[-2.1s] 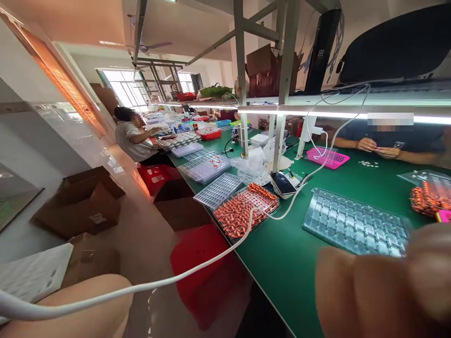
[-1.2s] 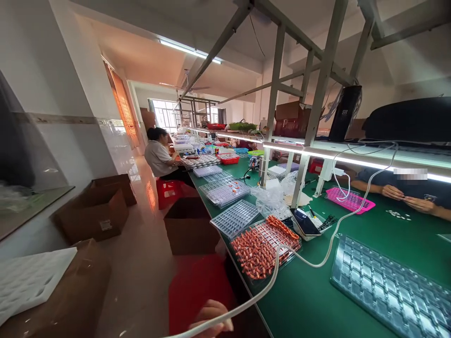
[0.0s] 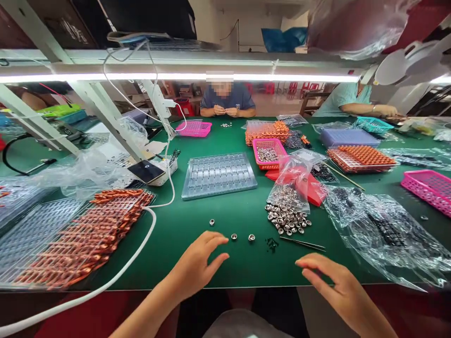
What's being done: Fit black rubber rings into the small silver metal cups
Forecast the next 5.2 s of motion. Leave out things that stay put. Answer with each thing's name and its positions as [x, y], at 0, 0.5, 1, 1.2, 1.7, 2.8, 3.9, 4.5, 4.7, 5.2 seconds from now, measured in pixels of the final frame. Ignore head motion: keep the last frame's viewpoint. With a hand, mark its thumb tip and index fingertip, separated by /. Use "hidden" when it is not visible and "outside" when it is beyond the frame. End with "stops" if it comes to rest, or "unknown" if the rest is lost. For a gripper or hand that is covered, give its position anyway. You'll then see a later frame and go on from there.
small silver metal cup: [252, 238] [252, 238] [252, 238] [250, 238] [242, 237] [242, 237] [242, 237] [242, 237] [243, 238] [253, 241]
small silver metal cup: [234, 237] [234, 237] [234, 237] [234, 237] [234, 237] [234, 237] [234, 237] [234, 237] [235, 235] [223, 228]
small silver metal cup: hidden hidden hidden hidden [251, 230] [251, 230] [238, 223] [238, 222] [238, 222] [233, 222]
left hand: [223, 253]/[228, 244] [238, 212]/[244, 212] [237, 214]/[243, 213] [237, 216]/[243, 215] [236, 221]/[241, 221] [244, 224]/[250, 224] [233, 220]/[238, 225] [234, 241]/[235, 227] [233, 242]/[236, 230] [230, 237]/[242, 230]
right hand: [305, 271]/[297, 265] [308, 246]/[304, 242] [257, 239]/[253, 232] [253, 238]/[252, 238] [263, 232]/[260, 225] [283, 293]/[279, 289] unknown

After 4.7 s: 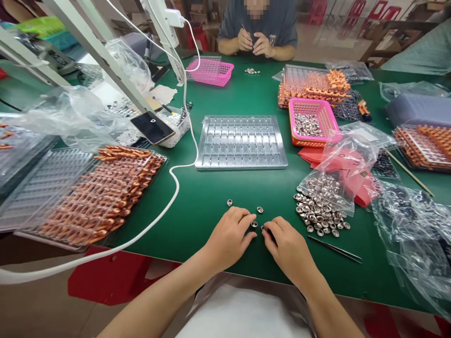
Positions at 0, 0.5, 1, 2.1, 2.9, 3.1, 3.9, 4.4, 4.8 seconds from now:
metal tweezers: [335, 249] [335, 249] [335, 249] [333, 246] [338, 242] [341, 250] [339, 258] [339, 257] [336, 260]
small silver metal cup: [264, 227] [276, 236] [284, 237] [284, 225] stops
small silver metal cup: [254, 223] [242, 212] [230, 202] stops
small silver metal cup: [260, 209] [254, 208] [238, 208] stops
left hand: [252, 230]/[256, 218] [248, 223]/[263, 216] [281, 242]/[285, 230] [289, 230]/[288, 224] [285, 222]/[285, 218] [285, 223]/[286, 220] stops
right hand: [267, 230]/[265, 230] [282, 241]/[278, 238] [290, 244]/[288, 238] [342, 253]/[336, 249] [329, 242]/[332, 240] [329, 246]/[334, 247] [321, 254]/[328, 252] [322, 254]/[330, 253] [318, 256]/[325, 255]

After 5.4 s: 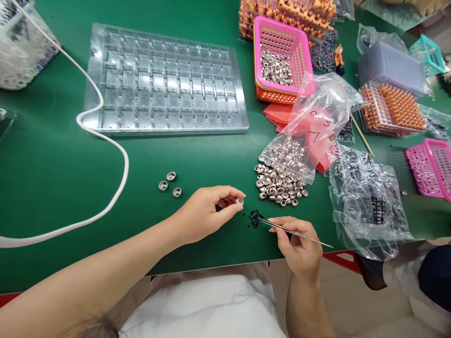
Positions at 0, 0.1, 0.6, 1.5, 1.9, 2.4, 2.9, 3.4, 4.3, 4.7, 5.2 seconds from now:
metal tweezers: [295, 233] [294, 232] [295, 233] [287, 233] [283, 236] [282, 239] [276, 249] [270, 259] [265, 266] [268, 269] [267, 269]
small silver metal cup: [240, 201] [240, 201] [239, 201] [244, 210] [243, 209] [244, 208] [248, 219] [250, 231] [250, 236] stops
tiny black rubber ring: hidden hidden [261, 220] [246, 210] [244, 209] [244, 208] [248, 219] hidden hidden hidden hidden
left hand: [243, 205]/[245, 202] [243, 205]/[245, 202] [242, 206]/[245, 202] [245, 214]/[252, 208] [244, 213]/[249, 207] [244, 213]/[249, 208] [247, 222]/[256, 217] [251, 236]/[258, 236] [249, 238]/[259, 238] stops
right hand: [278, 231]/[285, 228] [277, 231]/[284, 228] [276, 231]/[283, 229] [265, 228]/[274, 227] [262, 230]/[271, 229] [261, 231]/[270, 229] [282, 238]/[276, 231] [260, 241]/[252, 239] [261, 250]/[247, 244] [265, 253]/[250, 245] [264, 254]/[248, 246]

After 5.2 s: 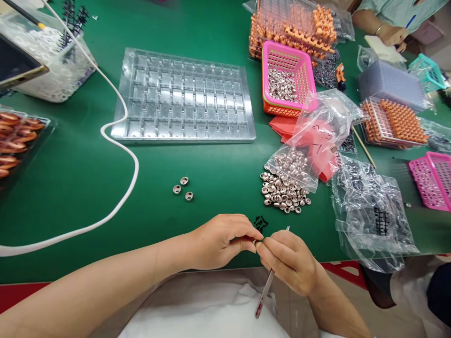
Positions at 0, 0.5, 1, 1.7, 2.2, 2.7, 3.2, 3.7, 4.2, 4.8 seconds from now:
metal tweezers: [272, 273] [268, 263] [303, 261] [302, 255] [308, 252] [298, 247] [308, 234] [299, 242] [296, 243] [293, 242]
small silver metal cup: [257, 242] [256, 238] [259, 238] [216, 209] [206, 204] [197, 199] stops
left hand: [256, 245]/[264, 246] [255, 241]/[262, 242] [259, 243]/[264, 237] [219, 211]/[223, 211] [235, 201]/[231, 201] [263, 204]/[259, 202] [251, 216]/[250, 212] [253, 212]/[254, 207] stops
right hand: [269, 259]/[254, 250] [261, 249]/[254, 248] [280, 243]/[283, 240] [285, 242]/[287, 239] [292, 243]/[295, 239] [290, 240]/[288, 234] [306, 233]/[291, 227] [284, 239]/[283, 232] [280, 241]/[282, 234] [277, 239]/[277, 232]

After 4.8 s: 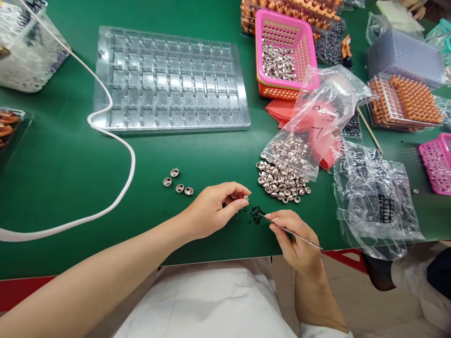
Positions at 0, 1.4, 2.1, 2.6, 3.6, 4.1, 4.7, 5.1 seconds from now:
metal tweezers: [290, 232] [309, 231] [293, 239] [284, 252] [272, 255] [271, 263] [270, 263] [276, 266]
small silver metal cup: [246, 197] [247, 202] [250, 207] [249, 207] [253, 226] [254, 231] stops
tiny black rubber ring: [259, 213] [265, 208] [252, 208] [251, 207] [254, 226] hidden hidden hidden
left hand: [248, 201]/[250, 198] [250, 205]/[253, 199] [250, 213]/[255, 206] [251, 213]/[254, 205] [254, 232]/[262, 226] [255, 235]/[261, 232] [254, 235]/[261, 234] [258, 238]/[260, 232]
right hand: [274, 229]/[274, 223] [288, 225]/[295, 224] [271, 231]/[278, 227] [267, 237]/[270, 237] [261, 238]/[253, 234] [270, 250]/[253, 239] [268, 252]/[252, 242] [268, 246]/[256, 240]

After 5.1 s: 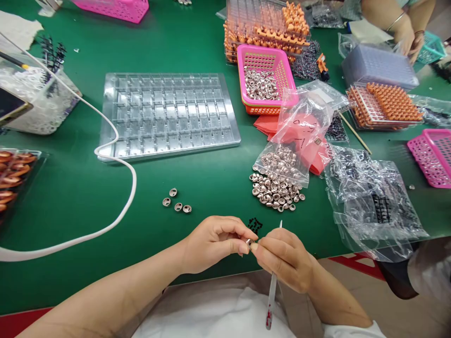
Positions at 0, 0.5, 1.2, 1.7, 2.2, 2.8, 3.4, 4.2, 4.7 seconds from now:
metal tweezers: [273, 277] [270, 274] [278, 274] [298, 273] [300, 272] [306, 265] [307, 259] [293, 230] [295, 240]
small silver metal cup: [249, 242] [249, 242] [251, 243] [251, 241] [246, 234] [217, 223] [193, 214] stops
small silver metal cup: hidden hidden hidden hidden hidden hidden [255, 191] [239, 216] [242, 215]
left hand: [253, 250]/[256, 243] [252, 250]/[256, 244] [255, 248]/[257, 241] [253, 245]/[255, 237] [246, 236]/[247, 231] [224, 204]/[220, 197] [257, 195]/[256, 190] [244, 217]/[248, 211] [239, 218]/[248, 213]
right hand: [265, 257]/[253, 252] [259, 255]/[250, 250] [259, 252]/[253, 252] [274, 247]/[276, 246] [278, 247]/[280, 246] [283, 242]/[287, 241] [287, 243]/[286, 237] [280, 229]/[278, 224] [279, 238]/[278, 230]

